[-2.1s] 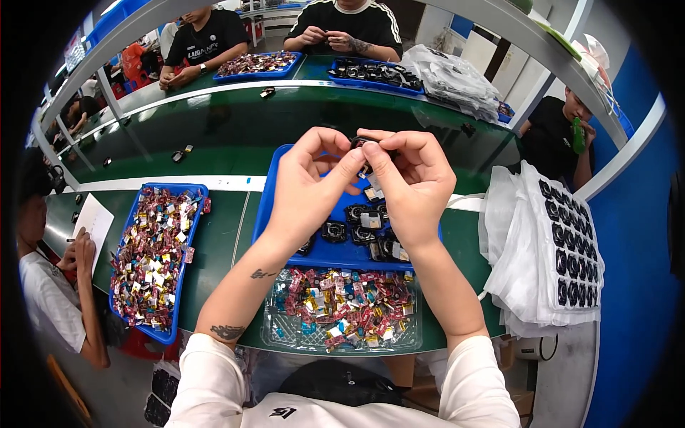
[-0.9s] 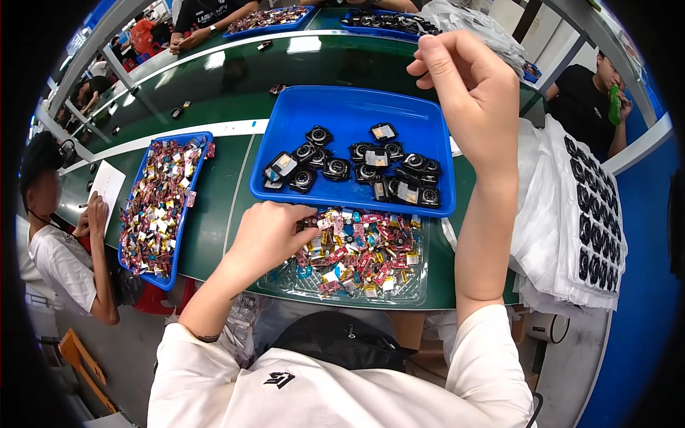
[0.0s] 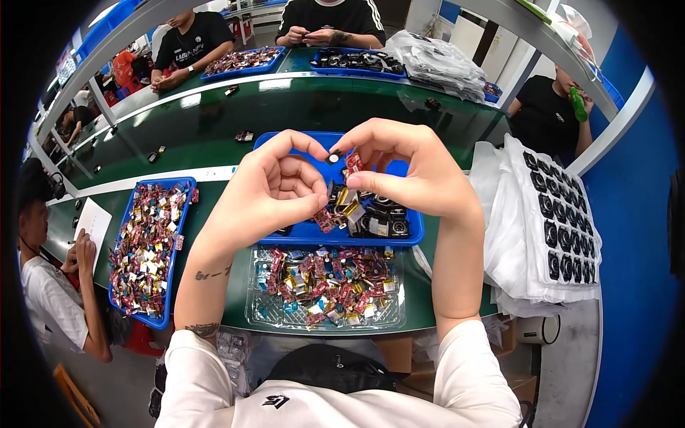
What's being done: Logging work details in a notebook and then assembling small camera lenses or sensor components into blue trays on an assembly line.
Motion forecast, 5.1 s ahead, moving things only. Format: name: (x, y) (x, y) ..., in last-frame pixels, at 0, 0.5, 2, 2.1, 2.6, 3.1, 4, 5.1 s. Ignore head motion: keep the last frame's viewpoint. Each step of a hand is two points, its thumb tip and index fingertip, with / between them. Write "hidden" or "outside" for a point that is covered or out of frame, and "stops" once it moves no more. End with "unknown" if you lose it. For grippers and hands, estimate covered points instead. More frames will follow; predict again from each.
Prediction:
red circuit board with battery: (352, 165) (340, 139) (320, 137) (313, 139) (305, 134) (279, 127) (270, 126) (288, 132)
black camera housing: hidden hidden hidden hidden hidden hidden (310, 176) (329, 138)
left hand: (322, 194)/(319, 156) (338, 165)/(329, 156) (345, 142)/(341, 141) (343, 144)/(342, 142) (338, 137)/(339, 136) (316, 126)/(320, 126) (311, 125)/(316, 126) (313, 131)/(308, 135)
right hand: (353, 183)/(343, 151) (353, 126)/(358, 124) (363, 132)/(355, 117) (360, 133)/(352, 115) (357, 128)/(361, 117) (320, 248)/(310, 225) (308, 182)/(304, 165) (328, 137)/(331, 120)

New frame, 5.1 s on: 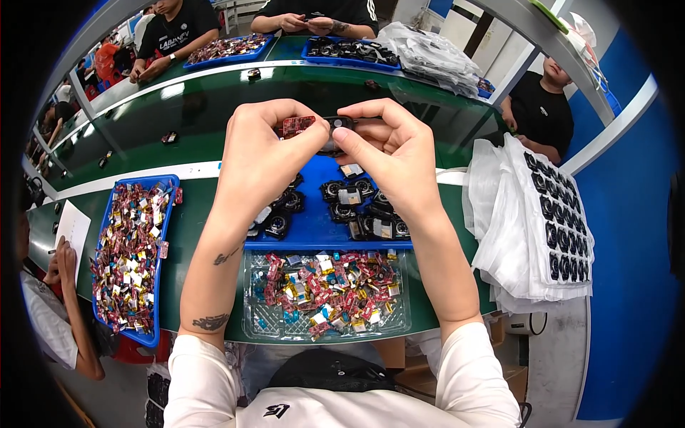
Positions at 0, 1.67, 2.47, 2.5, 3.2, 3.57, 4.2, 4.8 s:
red circuit board with battery: (296, 126) (321, 96) (269, 114) (268, 115) (243, 125) stops
black camera housing: (336, 133) (323, 106) (253, 121) stops
red circuit board with battery: hidden hidden hidden hidden (303, 273) (345, 215) (394, 166) (398, 153)
left hand: (321, 124)/(313, 129) (318, 100)/(310, 102) (294, 106)/(274, 127) (301, 110)/(278, 140) (293, 276)/(287, 271) (329, 215)/(319, 215) (380, 163)/(376, 162) (382, 168)/(373, 153)
right hand: (339, 132)/(341, 113) (420, 110)/(419, 92) (537, 366)/(535, 320) (538, 369)/(536, 323) (458, 374)/(485, 315) (362, 224)/(372, 215) (401, 172)/(404, 161) (401, 157)/(406, 155)

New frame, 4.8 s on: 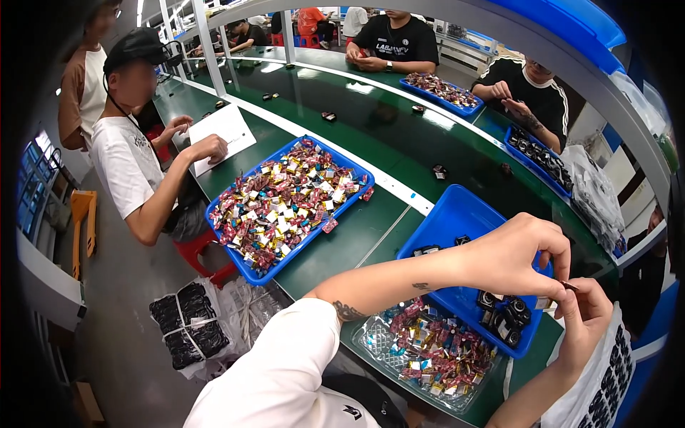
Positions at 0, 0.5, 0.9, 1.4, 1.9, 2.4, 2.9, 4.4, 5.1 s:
red circuit board with battery: (566, 286) (549, 258) (551, 258) (552, 265) (539, 213) (535, 217) (533, 218) (527, 240) (558, 257)
black camera housing: hidden hidden hidden hidden (502, 278) (499, 291) (486, 291) (549, 249) (562, 262)
left hand: (557, 291)/(556, 278) (556, 273)/(549, 270) (560, 270)/(557, 264) (564, 287)/(560, 281) (559, 232)/(554, 230) (559, 236)/(551, 236) (547, 233)/(542, 234) (544, 244)/(543, 241) (553, 263)/(550, 259)
right hand: (565, 289)/(565, 288) (565, 280)/(569, 269) (569, 279)/(571, 271) (584, 294)/(576, 297) (484, 325)/(482, 314) (502, 299)/(508, 270) (488, 297)/(493, 280) (556, 254)/(558, 240) (566, 259)/(576, 256)

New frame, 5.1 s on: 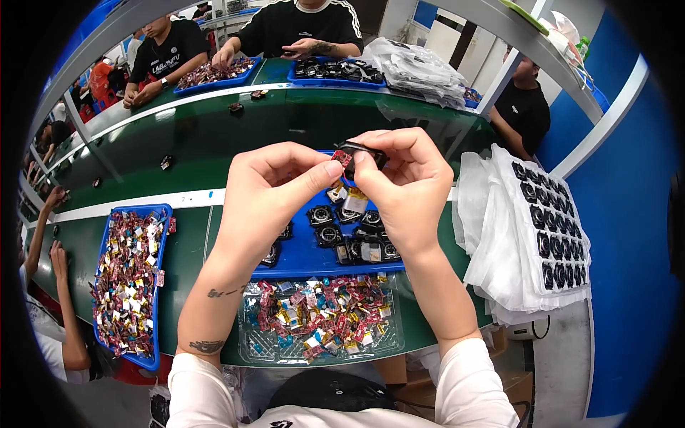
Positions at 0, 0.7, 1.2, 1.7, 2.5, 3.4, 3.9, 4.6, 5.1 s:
red circuit board with battery: (342, 158) (319, 132) (247, 146) hidden hidden hidden hidden (172, 168) (172, 168)
black camera housing: (364, 156) (331, 134) (253, 144) (260, 150) hidden hidden hidden (173, 167) (173, 167)
red circuit board with battery: hidden hidden hidden hidden hidden (347, 202) (343, 184) (320, 176) (300, 169)
left hand: (337, 169)/(336, 167) (314, 137)/(310, 138) (249, 137)/(250, 143) (257, 146)/(246, 147) (298, 165)/(299, 154) (340, 185)/(337, 177) (317, 183)/(308, 189) (337, 196)/(334, 177) (334, 173)/(327, 172)
right hand: (357, 152)/(368, 141) (394, 143)/(398, 130) (418, 138)/(418, 135) (414, 142)/(414, 139) (384, 167)/(386, 150) (345, 206)/(369, 190) (354, 184)/(360, 181) (359, 170)/(348, 167) (365, 161)/(363, 145)

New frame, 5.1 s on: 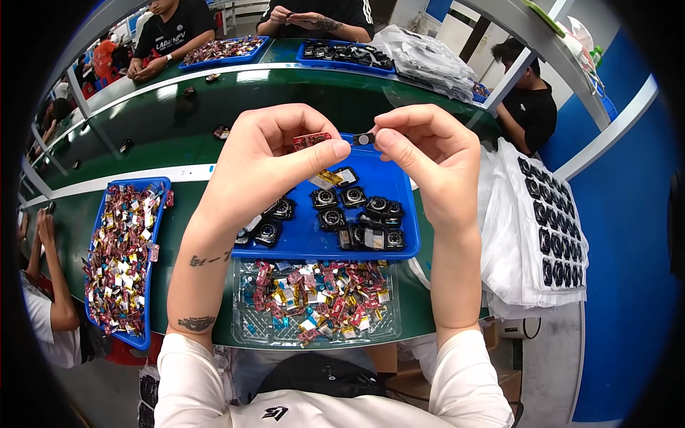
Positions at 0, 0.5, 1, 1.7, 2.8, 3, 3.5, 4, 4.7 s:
red circuit board with battery: (311, 140) (317, 144) (296, 130) (269, 121) (281, 134) (285, 130) (288, 130) (324, 125) (349, 127)
black camera housing: hidden hidden (267, 205) (256, 211) (328, 132) (334, 129) (335, 127) (343, 121) (362, 121)
left hand: (347, 146)/(339, 146) (352, 154)/(352, 153) (332, 136)/(328, 138) (308, 123)/(310, 122) (312, 128)/(308, 133) (312, 122)/(310, 129) (314, 120)/(313, 126) (329, 121)/(327, 123) (340, 133)/(339, 134)
right hand: (379, 136)/(378, 121) (368, 136)/(376, 127) (315, 251)/(308, 235) (243, 217)/(242, 199) (331, 131)/(326, 110) (335, 129)/(332, 106) (330, 132)/(332, 109) (358, 113)/(357, 101) (359, 123)/(356, 107)

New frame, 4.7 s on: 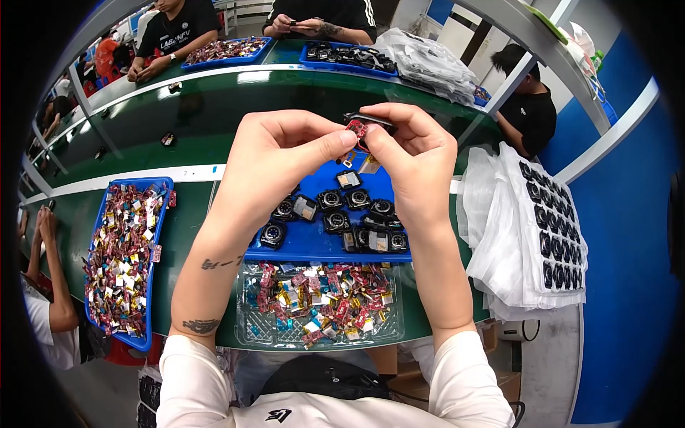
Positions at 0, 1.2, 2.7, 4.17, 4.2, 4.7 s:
red circuit board with battery: (356, 129) (273, 114) hidden hidden hidden hidden
black camera housing: (370, 124) (280, 113) hidden hidden hidden hidden
red circuit board with battery: hidden hidden (335, 186) (348, 165) (346, 162) (329, 156)
left hand: (348, 136)/(346, 136) (278, 107)/(269, 113) (324, 197)/(307, 190) (342, 174)/(330, 157) (342, 178)/(329, 161) (347, 168)/(349, 154)
right hand: (367, 126)/(364, 110) (442, 106)/(441, 95) (342, 211)/(344, 192) (367, 166)/(365, 158) (366, 166)/(364, 158) (372, 138)/(368, 128)

